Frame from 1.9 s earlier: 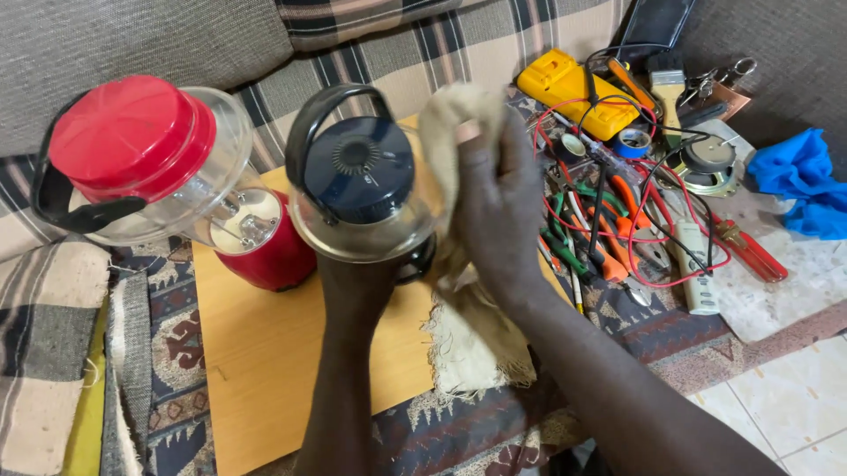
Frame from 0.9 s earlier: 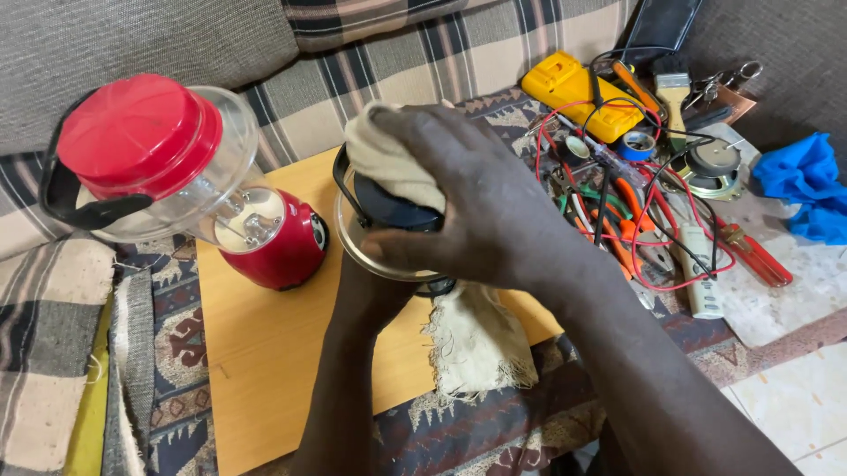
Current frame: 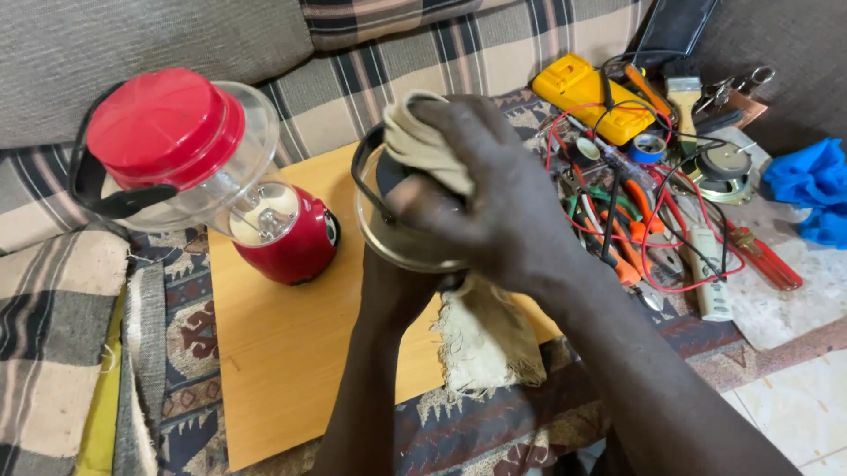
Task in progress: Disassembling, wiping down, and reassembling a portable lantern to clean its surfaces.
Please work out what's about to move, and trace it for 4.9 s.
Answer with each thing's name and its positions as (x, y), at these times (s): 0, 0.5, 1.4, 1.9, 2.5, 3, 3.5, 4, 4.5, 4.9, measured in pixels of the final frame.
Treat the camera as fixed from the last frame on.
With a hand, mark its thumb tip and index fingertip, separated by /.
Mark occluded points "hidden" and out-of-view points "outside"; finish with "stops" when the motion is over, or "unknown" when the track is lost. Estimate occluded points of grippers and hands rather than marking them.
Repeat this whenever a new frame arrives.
dark blue lantern: hidden hidden (383, 203) (386, 179) (367, 179) (357, 183) (405, 201) (383, 188) (340, 180) (349, 180)
frayed beige cloth: (430, 152) (407, 216) (466, 327) (470, 320) (474, 264) (462, 232) (479, 310) (460, 327) (461, 297) (453, 325)
lantern base cap with black battery holder: hidden hidden hidden hidden (457, 233) (447, 264) (436, 298) hidden hidden hidden
right hand: (397, 190)/(413, 100) (409, 207)/(387, 198) (455, 200)/(451, 194) (468, 180)/(462, 181) (488, 237)/(478, 244) (443, 230)/(473, 198) (450, 180)/(448, 205) (456, 186)/(405, 183) (447, 200)/(463, 197) (417, 222)/(422, 180)

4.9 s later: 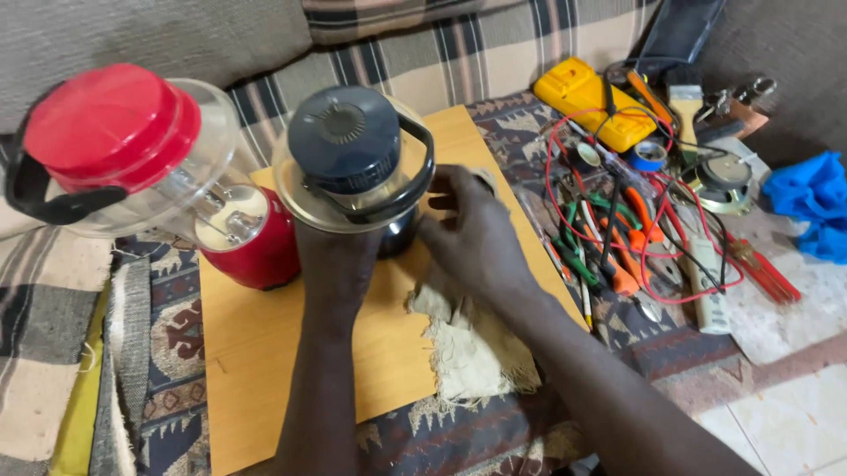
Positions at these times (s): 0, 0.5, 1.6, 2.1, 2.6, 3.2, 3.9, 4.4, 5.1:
dark blue lantern: (355, 175) (360, 177) (379, 164) (383, 163) (375, 159) (370, 161) (373, 159) (371, 159) (375, 166)
left hand: (442, 208)/(379, 151) (428, 208)/(367, 156) (411, 205)/(356, 187) (409, 195)/(356, 171) (427, 203)/(353, 173) (424, 195)/(349, 161) (421, 196)/(345, 169) (424, 193)/(343, 173) (424, 200)/(344, 178)
right hand: (422, 220)/(428, 177) (414, 250)/(422, 183) (428, 221)/(441, 178) (421, 229)/(446, 184) (424, 230)/(437, 186) (416, 238)/(436, 194) (422, 234)/(437, 191) (423, 231)/(436, 193) (665, 161)/(664, 154)

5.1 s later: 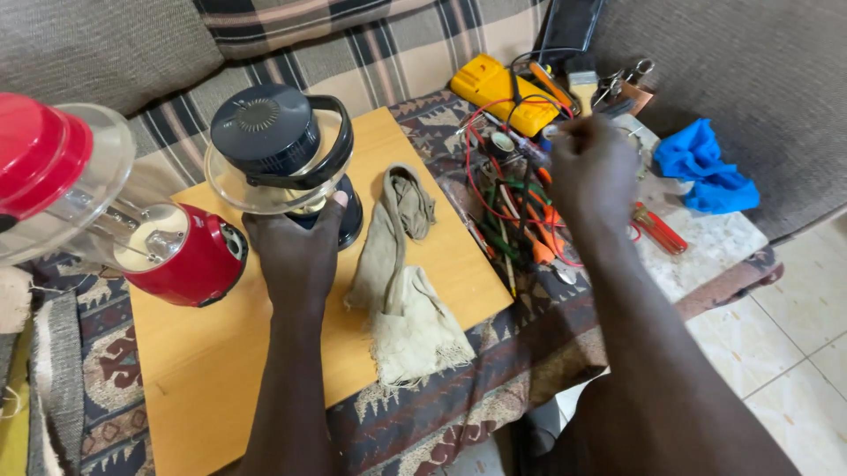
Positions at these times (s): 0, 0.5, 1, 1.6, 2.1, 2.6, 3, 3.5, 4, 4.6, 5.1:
dark blue lantern: (283, 169) (289, 168) (293, 167) (292, 165) (312, 144) (312, 144) (300, 168) (272, 187) (284, 192) (256, 180) (239, 174)
red-handled screwdriver: (646, 219) (664, 190) (685, 156) (537, 140) (465, 157) (432, 230) (419, 257) (413, 244) (406, 229) (417, 231) (418, 246)
lantern base cap with black battery holder: hidden hidden hidden hidden hidden hidden hidden (324, 257) (328, 235) (321, 240) (313, 240)
left hand: (345, 198)/(266, 186) (340, 196)/(270, 187) (341, 194)/(270, 182) (347, 202)/(266, 179) (342, 205)/(285, 190) (341, 201)/(280, 178) (350, 208)/(291, 183) (315, 191)/(285, 187) (261, 157)/(308, 181) (277, 179)/(282, 178) (272, 177)/(262, 167)
right hand: (558, 141)/(559, 135) (648, 201)/(650, 207) (673, 150)/(692, 158) (577, 111)/(580, 115) (497, 76)/(481, 96) (400, 166)/(400, 185) (377, 188)/(377, 206) (368, 189)/(374, 208) (363, 170)/(375, 197) (392, 224)/(400, 204) (304, 257)/(331, 217)

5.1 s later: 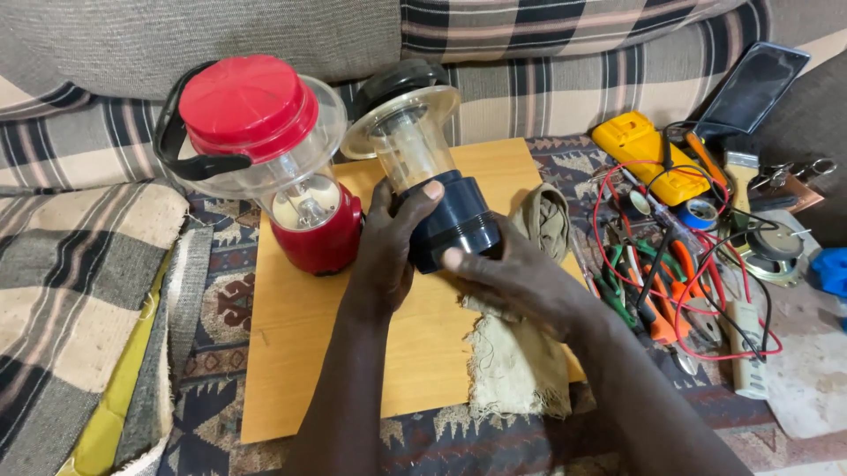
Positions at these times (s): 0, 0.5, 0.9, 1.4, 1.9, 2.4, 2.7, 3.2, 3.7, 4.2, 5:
dark blue lantern: (421, 165) (415, 162) (400, 153) (400, 163) (405, 172) (407, 179) (408, 180) (414, 186) (415, 187) (408, 186) (408, 188)
red-handled screwdriver: (533, 277) (546, 302) (546, 302) (546, 302) hidden hidden hidden hidden hidden hidden (511, 231)
lantern base cap with black battery holder: (459, 243) (461, 255) (456, 254) (457, 252) (490, 242) (535, 207) (503, 189) (489, 175) stops
left hand: (449, 176)/(419, 162) (471, 180)/(413, 170) (454, 159)/(404, 156) (419, 154)/(411, 167) (400, 147)/(430, 160) (388, 143)/(420, 162) (388, 146)/(423, 166) (398, 151)/(434, 171) (408, 148)/(440, 172) (405, 152)/(431, 175) (417, 166)/(423, 186)
right hand: (446, 257)/(463, 225) (424, 285)/(482, 203) (436, 301)/(491, 210) (424, 299)/(482, 217) (449, 281)/(508, 215) (497, 221)/(549, 207) (465, 215)/(506, 197) (479, 224)/(510, 177) (464, 223)/(475, 203) (486, 202)/(473, 232) (525, 237)/(533, 223)

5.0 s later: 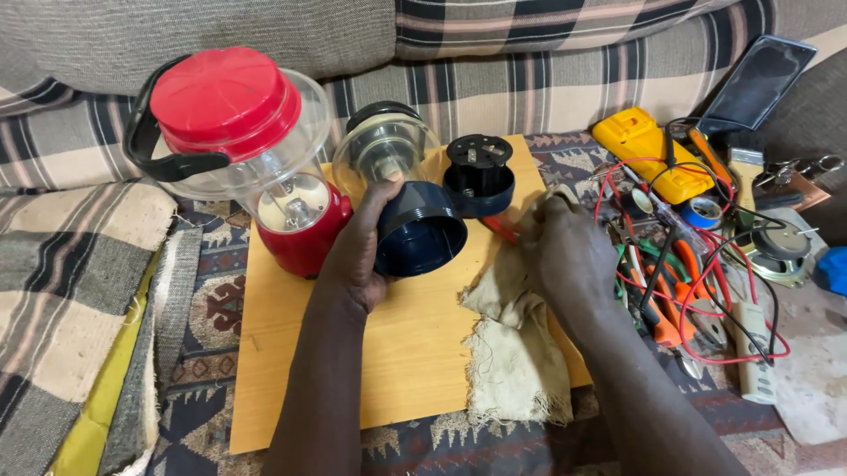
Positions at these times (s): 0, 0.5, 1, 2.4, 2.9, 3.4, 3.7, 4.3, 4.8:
dark blue lantern: (401, 189) (395, 182) (414, 177) (417, 187) (417, 182) (423, 176) (423, 179) (416, 184) (424, 185)
red-handled screwdriver: (510, 233) (527, 248) hidden (571, 280) stops
left hand: (410, 165)/(417, 186) (409, 166)/(408, 184) (420, 174)/(437, 190) (405, 168)/(429, 184) (410, 167)/(439, 181) (416, 157)/(443, 171) (429, 167)/(431, 183) (441, 181)/(424, 189) (455, 185)/(434, 183)
right hand: (523, 239)/(532, 224) (533, 259)/(540, 250) (471, 209)/(464, 198) (478, 194)/(455, 186) (478, 203)/(459, 195) (463, 213)/(453, 195) (463, 220)/(454, 195) (453, 243)/(452, 200) (460, 239)/(457, 196)

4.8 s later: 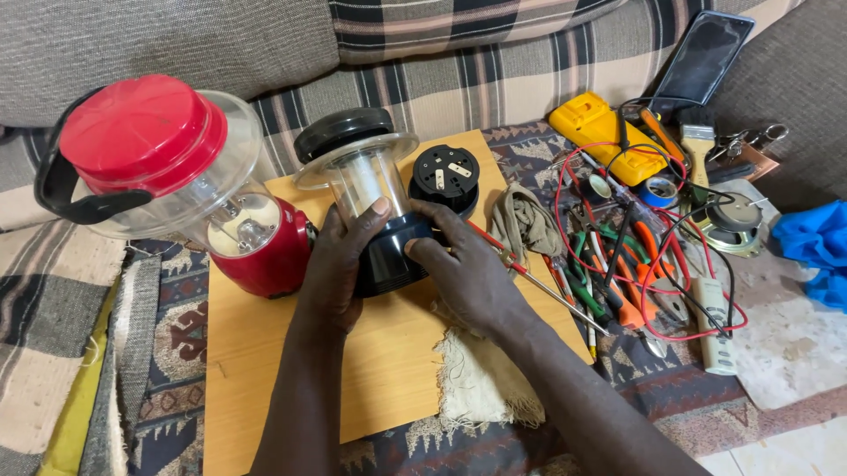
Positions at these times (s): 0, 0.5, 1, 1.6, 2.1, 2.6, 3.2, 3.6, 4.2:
dark blue lantern: (368, 196) (368, 200) (371, 199) (378, 199) (381, 199) (382, 199) (372, 220) (368, 212) (379, 206)
left hand: (396, 193)/(382, 191) (397, 196)/(378, 191) (399, 203)/(377, 188) (402, 213)/(377, 176) (411, 213)/(385, 186) (413, 217)/(372, 178) (405, 203)/(386, 180) (412, 199)/(380, 172) (343, 161)/(368, 180)
right hand: (405, 248)/(405, 202) (413, 245)/(409, 205) (419, 246)/(412, 206) (424, 252)/(419, 202) (426, 250)/(421, 201) (407, 268)/(418, 206) (360, 315)/(397, 249) (360, 316)/(406, 229) (410, 235)/(408, 225)

